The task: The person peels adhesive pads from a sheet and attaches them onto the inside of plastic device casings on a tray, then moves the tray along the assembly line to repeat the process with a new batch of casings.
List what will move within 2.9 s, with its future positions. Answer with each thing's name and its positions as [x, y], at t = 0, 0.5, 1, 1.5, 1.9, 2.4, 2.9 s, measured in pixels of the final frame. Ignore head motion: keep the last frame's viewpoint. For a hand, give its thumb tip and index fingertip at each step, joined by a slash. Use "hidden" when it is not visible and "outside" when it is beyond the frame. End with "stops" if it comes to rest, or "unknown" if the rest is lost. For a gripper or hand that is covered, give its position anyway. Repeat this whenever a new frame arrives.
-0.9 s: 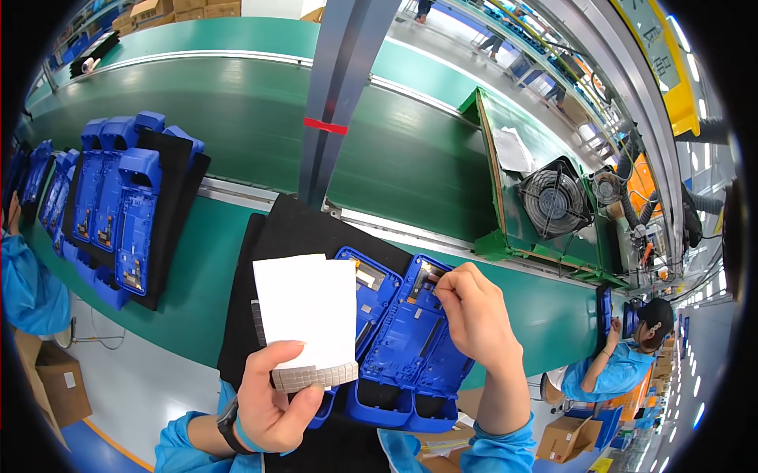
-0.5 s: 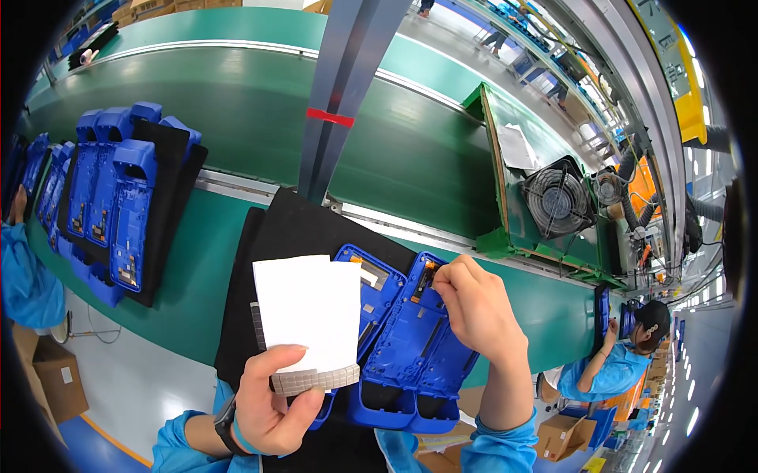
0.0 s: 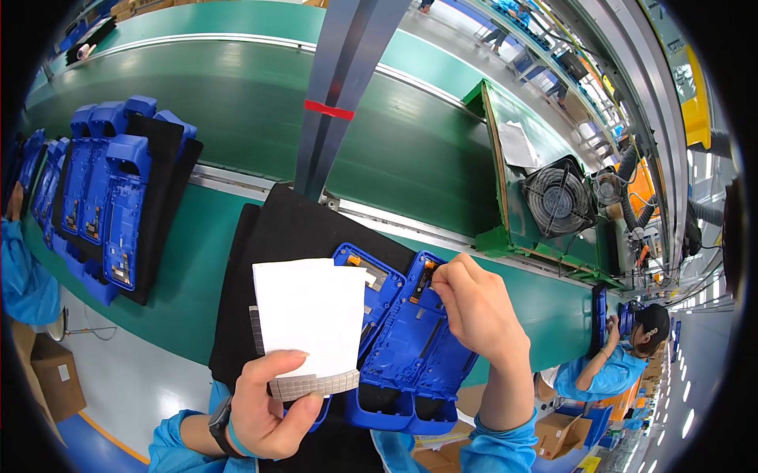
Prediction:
white backing sheets with gray adhesive pads: [309, 328] [314, 329] [314, 328] [313, 328] [314, 328] [315, 329] [338, 329]
left hand: [312, 399]/[297, 355] [315, 402]/[299, 357] [315, 401]/[301, 357] [315, 401]/[301, 357] [315, 402]/[301, 358] [315, 402]/[301, 359] [333, 404]/[326, 353]
right hand: [440, 284]/[443, 283] [446, 289]/[449, 285] [451, 296]/[454, 292] [457, 310]/[458, 300] [452, 307]/[457, 301] [452, 307]/[456, 301] [401, 364]/[398, 358]

